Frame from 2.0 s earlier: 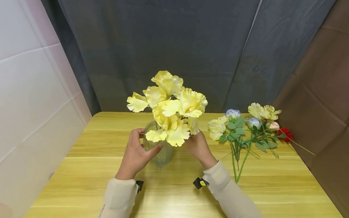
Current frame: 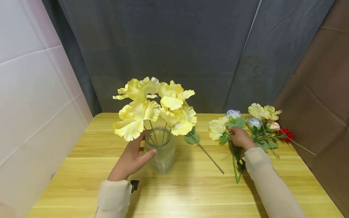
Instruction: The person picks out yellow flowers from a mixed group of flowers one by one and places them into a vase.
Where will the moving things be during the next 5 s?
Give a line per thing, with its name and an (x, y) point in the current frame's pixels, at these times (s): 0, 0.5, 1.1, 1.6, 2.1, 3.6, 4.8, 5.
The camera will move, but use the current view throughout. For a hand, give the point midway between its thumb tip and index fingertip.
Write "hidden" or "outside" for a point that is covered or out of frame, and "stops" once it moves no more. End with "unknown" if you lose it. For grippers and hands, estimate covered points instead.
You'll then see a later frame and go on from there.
yellow artificial flower: (219, 128) (218, 128) (218, 115) (219, 104) (223, 99) (217, 104) (187, 117) (187, 116)
left hand: (148, 139) (147, 139) (149, 138) (151, 139) (153, 141) (155, 137) stops
right hand: (221, 134) (219, 134) (218, 126) (215, 117) (211, 114) (188, 112) (168, 132) (178, 131)

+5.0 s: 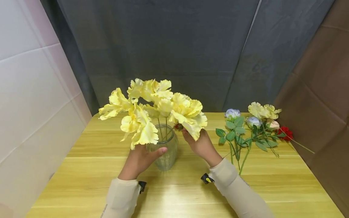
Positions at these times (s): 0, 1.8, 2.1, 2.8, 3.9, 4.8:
yellow artificial flower: (258, 111) (261, 108) (257, 101) (236, 100) (227, 96) (233, 106)
right hand: (178, 129) (252, 123) (247, 114) (228, 114) (208, 117) (197, 117)

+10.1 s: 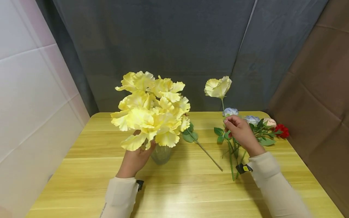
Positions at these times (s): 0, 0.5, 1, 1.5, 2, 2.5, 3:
yellow artificial flower: (219, 91) (210, 93) (214, 84) (217, 80) (221, 47) (229, 24) hidden
right hand: (216, 122) (206, 123) (204, 117) (202, 113) (201, 89) (198, 68) unknown

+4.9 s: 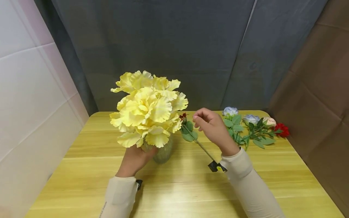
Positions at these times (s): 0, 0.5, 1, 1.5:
right hand: (185, 118) (208, 126) (217, 129) unknown

